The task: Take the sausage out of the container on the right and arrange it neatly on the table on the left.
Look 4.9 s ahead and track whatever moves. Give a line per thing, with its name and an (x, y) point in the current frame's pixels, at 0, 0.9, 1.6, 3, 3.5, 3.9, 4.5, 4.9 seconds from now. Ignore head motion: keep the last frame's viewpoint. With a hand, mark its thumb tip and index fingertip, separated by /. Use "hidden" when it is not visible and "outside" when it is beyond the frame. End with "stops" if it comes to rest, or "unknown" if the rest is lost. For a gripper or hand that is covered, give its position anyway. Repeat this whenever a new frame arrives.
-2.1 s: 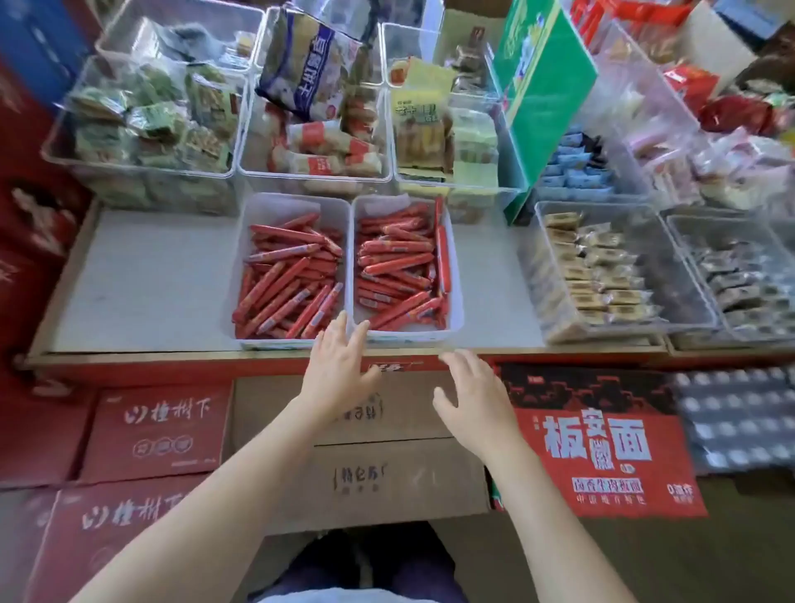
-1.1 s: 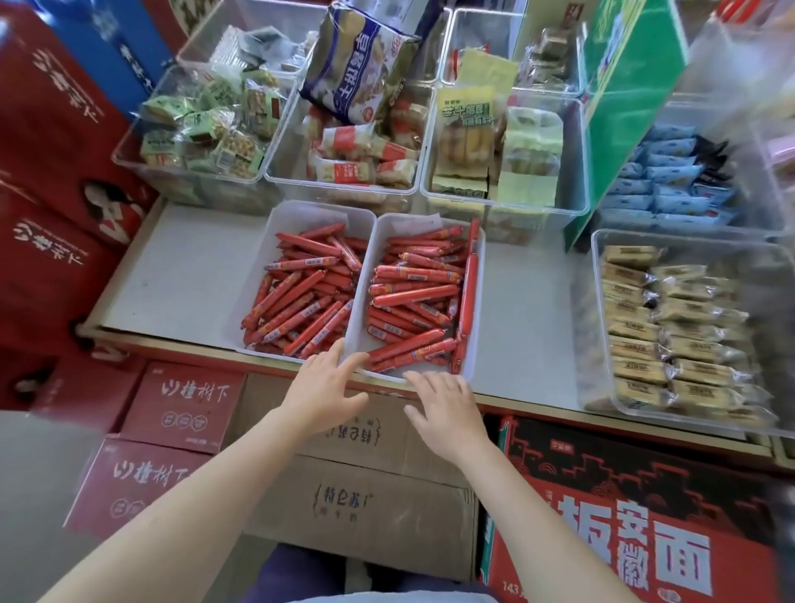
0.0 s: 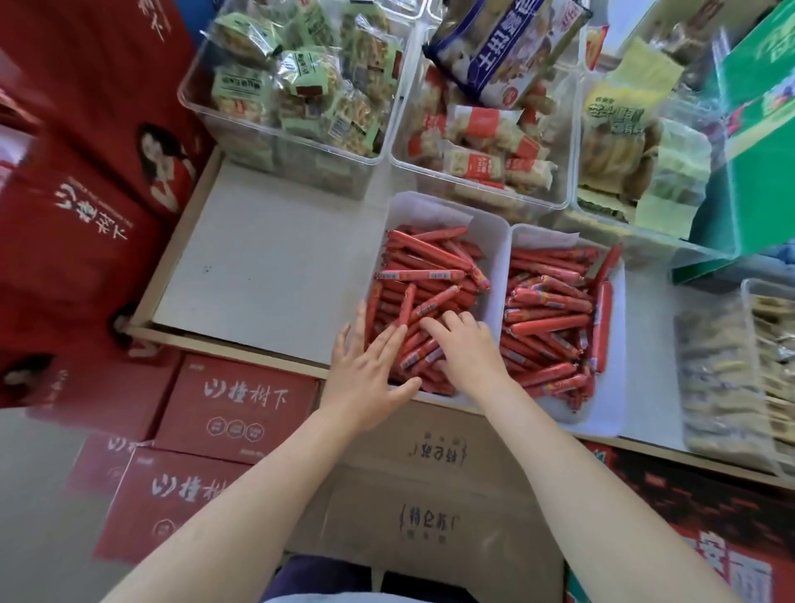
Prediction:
red sausage stick: hidden hidden (613, 377) (289, 355) stops
red sausage stick: hidden hidden hidden (521, 335) (527, 324) (557, 327) (311, 314) (298, 340)
left hand: (422, 373)/(401, 318) (419, 371)/(414, 329) (455, 381)/(448, 331) (320, 364)/(312, 337) (444, 408)/(440, 370) (474, 373)/(487, 368) (329, 315)/(344, 295) (323, 352)/(328, 323)
right hand: (438, 357)/(424, 319) (524, 356)/(527, 311) (611, 331)/(600, 324) (408, 368)/(410, 354) (533, 352)/(541, 338) (554, 339)/(548, 329) (460, 367)/(457, 357) (455, 375)/(450, 365)

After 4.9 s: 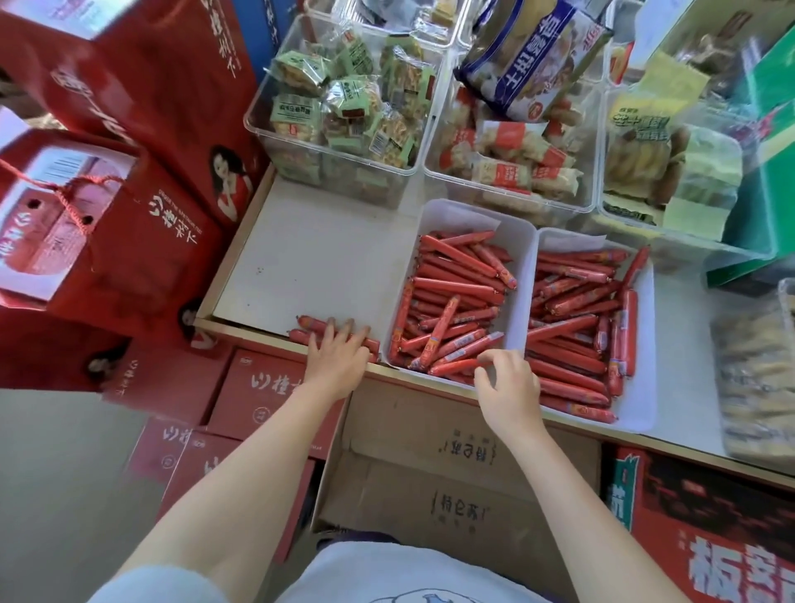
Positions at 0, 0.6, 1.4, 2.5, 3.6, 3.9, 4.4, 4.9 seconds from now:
red sausage stick: hidden hidden (398, 313) (347, 322) stops
red sausage stick: hidden hidden hidden (568, 358) (444, 342) (346, 279) (341, 312) (357, 313)
left hand: (360, 344)/(364, 320) (484, 393)/(470, 354) (390, 303)/(400, 303) (487, 390)/(475, 364) (433, 329)/(444, 326) (362, 284)/(361, 288) (372, 331)/(373, 311) (474, 382)/(462, 347)
right hand: (483, 367)/(478, 358) (552, 349)/(533, 324) (467, 315)/(453, 313) (552, 383)/(555, 363) (477, 336)/(457, 339) (468, 346)/(502, 321) (466, 355)/(498, 327) (533, 346)/(538, 328)

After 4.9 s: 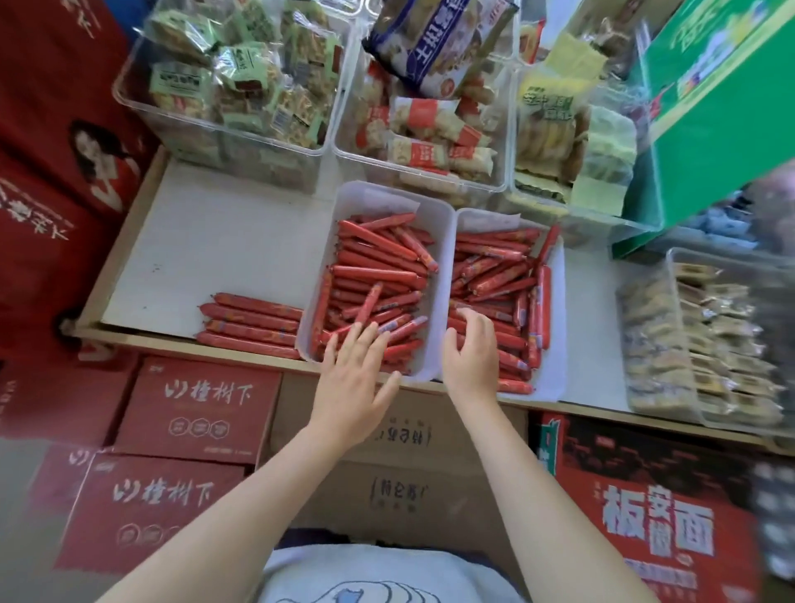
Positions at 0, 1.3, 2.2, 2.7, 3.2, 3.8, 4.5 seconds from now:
red sausage stick: (482, 313) (277, 259) (267, 295) stops
red sausage stick: hidden hidden hidden (478, 336) (445, 307) (276, 251) (264, 281)
left hand: (396, 370)/(385, 335) (298, 263)/(290, 260) (383, 347)/(372, 313) (411, 376)/(402, 341) (429, 334)/(428, 313) (300, 245)/(293, 243) (342, 299)/(338, 283)
right hand: (454, 329)/(460, 310) (402, 336)/(422, 309) (445, 329)/(446, 309) (474, 340)/(480, 327) (480, 307)/(463, 306) (401, 331)/(422, 305) (400, 330)/(413, 305)

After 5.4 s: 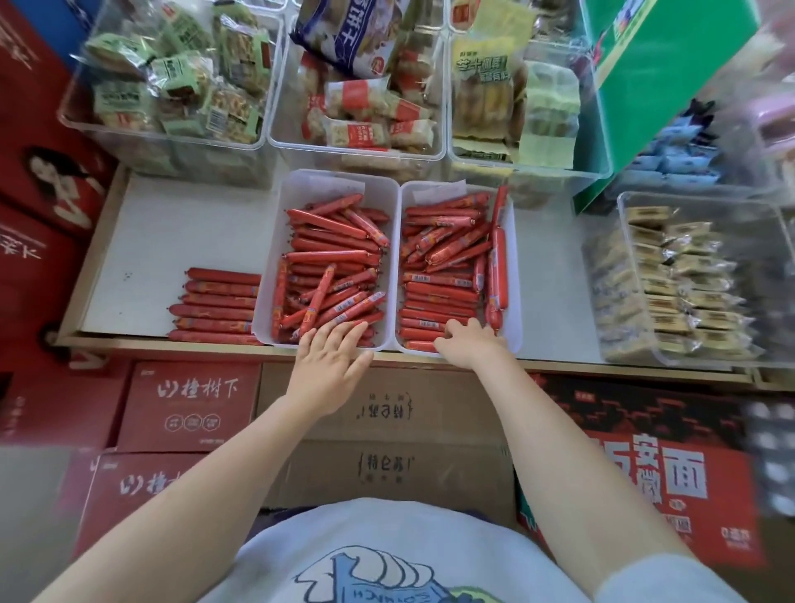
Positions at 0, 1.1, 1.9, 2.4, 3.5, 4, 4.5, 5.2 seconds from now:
red sausage stick: (445, 347) (251, 295) (219, 260) stops
red sausage stick: hidden (454, 344) (454, 344) (437, 340) (300, 297) (222, 241) (227, 252) (227, 252)
left hand: (366, 349)/(362, 320) (276, 270)/(274, 275) (242, 253)/(248, 250) (410, 373)/(402, 331) (308, 280)/(315, 278) (235, 229)/(241, 227) (268, 262)/(271, 245) (407, 347)/(399, 310)
right hand: (444, 340)/(450, 328) (359, 278)/(372, 270) (338, 307)/(359, 284) (463, 327)/(468, 329) (386, 270)/(379, 271) (344, 285)/(372, 258) (338, 284)/(363, 256) (445, 287)/(451, 271)

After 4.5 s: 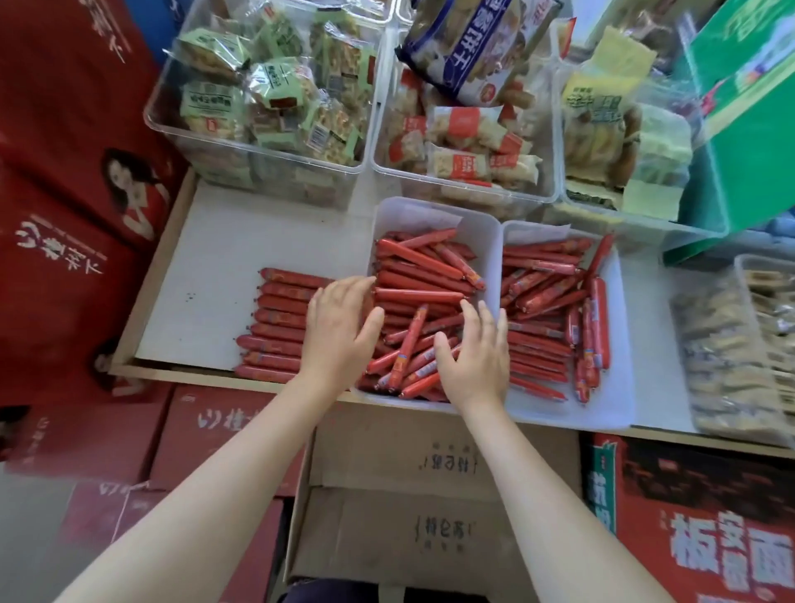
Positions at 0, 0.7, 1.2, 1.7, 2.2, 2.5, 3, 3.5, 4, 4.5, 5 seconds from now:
red sausage stick: hidden hidden (534, 342) (599, 371) (387, 316) (291, 286) (308, 297) stops
red sausage stick: (600, 322) (600, 322) (600, 322) (600, 322) (600, 322) (600, 322) (600, 322) (582, 328) (573, 335) (432, 348) (297, 348)
left hand: (375, 307)/(371, 283) (520, 415)/(505, 368) (529, 419)/(512, 367) (574, 400)/(538, 342) (391, 319)/(391, 312) (318, 284)/(317, 268) (362, 306)/(363, 284) (516, 426)/(505, 374) (527, 421)/(513, 372) (446, 336)/(446, 326) (322, 347)/(330, 339)
right hand: (443, 334)/(466, 303) (545, 341)/(545, 321) (555, 355)/(541, 336) (646, 335)/(647, 327) (480, 312)/(498, 287) (452, 320)/(485, 294) (454, 315)/(483, 288) (583, 367)/(588, 351) (570, 349)/(570, 365) (530, 349)/(520, 339) (478, 347)/(495, 338)

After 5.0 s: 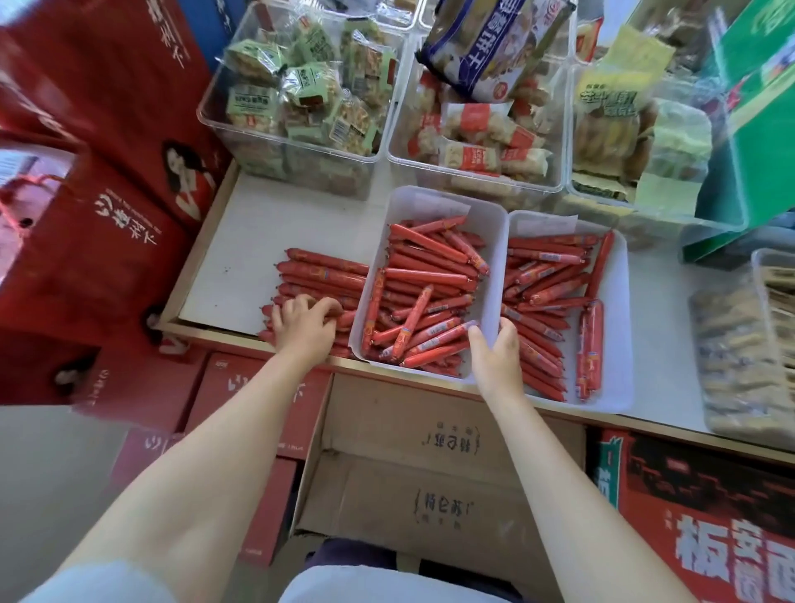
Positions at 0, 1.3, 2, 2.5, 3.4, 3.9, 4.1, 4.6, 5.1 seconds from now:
red sausage stick: (595, 346) (554, 318) (292, 287) (304, 305) (314, 294) stops
red sausage stick: (583, 356) (583, 356) (583, 356) (583, 356) (576, 344) (571, 340) (512, 328) (323, 270) (320, 284)
left hand: (332, 317)/(340, 311) (500, 376)/(493, 352) (329, 277)/(330, 263) (332, 318)/(328, 294) (493, 392)/(491, 356) (498, 380)/(496, 354) (499, 325)/(504, 324) (329, 257)/(340, 260) (340, 289)/(344, 272)
right hand: (472, 322)/(492, 318) (549, 337)/(542, 340) (453, 330)/(502, 303) (448, 331)/(498, 300) (572, 363)/(578, 361) (566, 346)/(562, 356) (531, 355)/(509, 362) (455, 327)/(505, 304) (448, 327)/(501, 301)

